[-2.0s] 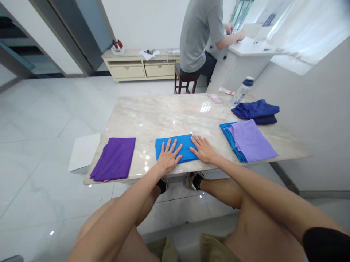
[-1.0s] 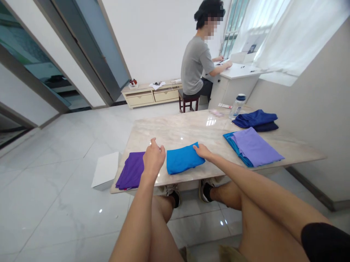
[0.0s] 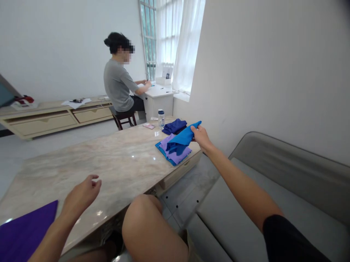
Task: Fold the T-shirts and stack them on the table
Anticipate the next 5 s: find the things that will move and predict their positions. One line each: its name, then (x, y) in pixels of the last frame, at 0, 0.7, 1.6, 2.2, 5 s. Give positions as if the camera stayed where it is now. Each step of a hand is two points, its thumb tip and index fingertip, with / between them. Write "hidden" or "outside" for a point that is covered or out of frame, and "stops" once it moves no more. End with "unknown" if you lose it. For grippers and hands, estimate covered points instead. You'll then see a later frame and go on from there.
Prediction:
bright blue folded T-shirt: (183, 138) (174, 148) stops
purple T-shirt with pink striped sleeve: (25, 233) (25, 233) (25, 233) (25, 233) outside
left hand: (98, 179)/(98, 179) (108, 176)/(107, 178) (122, 171)/(121, 173) (105, 197)/(103, 198) outside
right hand: (189, 126)/(190, 128) (185, 154)/(185, 155) (169, 147)/(171, 140) (163, 185)/(156, 184) (165, 236)/(174, 195)

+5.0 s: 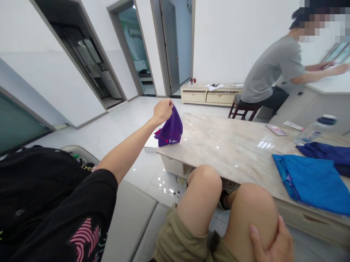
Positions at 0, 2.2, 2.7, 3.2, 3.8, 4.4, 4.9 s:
purple T-shirt with pink striped sleeve: (171, 129) (218, 139) (223, 116) (222, 139) (241, 154) (235, 155) (271, 145)
left hand: (170, 106)/(172, 106) (224, 94)/(215, 99) (192, 86)/(190, 93) unknown
right hand: (250, 225)/(280, 215) (273, 133)/(263, 131) (302, 96)/(301, 97) (305, 91)/(304, 99) (294, 145)/(306, 136) (313, 121)/(320, 119) outside/(337, 46)

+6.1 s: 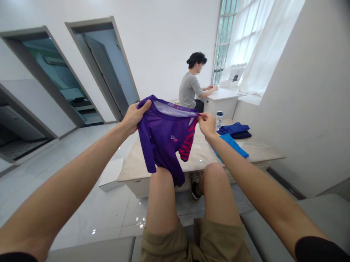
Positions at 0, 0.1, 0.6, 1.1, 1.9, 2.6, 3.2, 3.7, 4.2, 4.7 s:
purple T-shirt with pink striped sleeve: (165, 137) (170, 143) (175, 139) (170, 147) (173, 143) (172, 147) (177, 158) (179, 161) (176, 155) (176, 155)
left hand: (154, 99)/(152, 106) (152, 104)/(152, 111) (147, 119)/(143, 118) (137, 128)/(131, 127) (122, 119)/(119, 128) (120, 127)/(118, 133) (144, 145)/(143, 148) (151, 136)/(149, 136) (163, 158)/(160, 154) (156, 174)/(155, 169)
right hand: (196, 115)/(196, 116) (199, 108)/(200, 108) (201, 89)/(202, 90) (203, 115)/(202, 114) (223, 105)/(221, 109) (224, 116)/(226, 117) (206, 137)/(209, 138) (196, 129)/(196, 128) (190, 156)/(188, 151) (200, 169)/(198, 162)

